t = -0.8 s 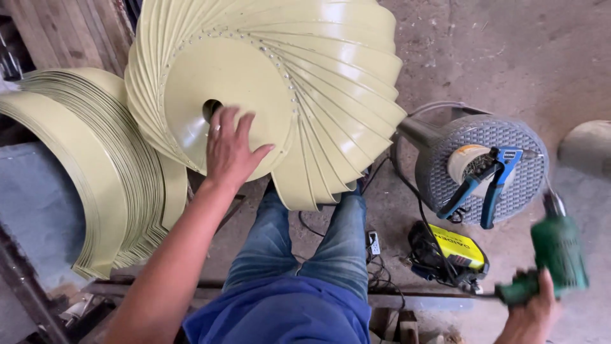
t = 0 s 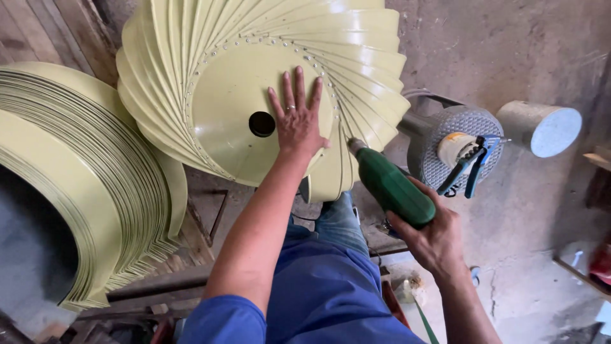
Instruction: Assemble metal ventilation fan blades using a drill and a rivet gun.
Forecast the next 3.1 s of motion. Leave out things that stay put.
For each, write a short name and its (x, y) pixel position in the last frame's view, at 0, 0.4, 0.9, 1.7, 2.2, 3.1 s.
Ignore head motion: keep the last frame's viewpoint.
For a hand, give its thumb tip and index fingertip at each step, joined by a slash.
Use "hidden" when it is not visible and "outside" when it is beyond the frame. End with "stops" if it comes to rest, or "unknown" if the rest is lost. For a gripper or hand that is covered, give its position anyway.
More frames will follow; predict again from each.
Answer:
green electric drill: (391, 186) (368, 167) (364, 164) (351, 156) (350, 159) (348, 162)
right hand: (392, 215)/(410, 179) (365, 195)/(387, 158) (363, 191)/(382, 154) (348, 180)/(368, 144) (348, 185)/(365, 147) (347, 191)/(364, 149)

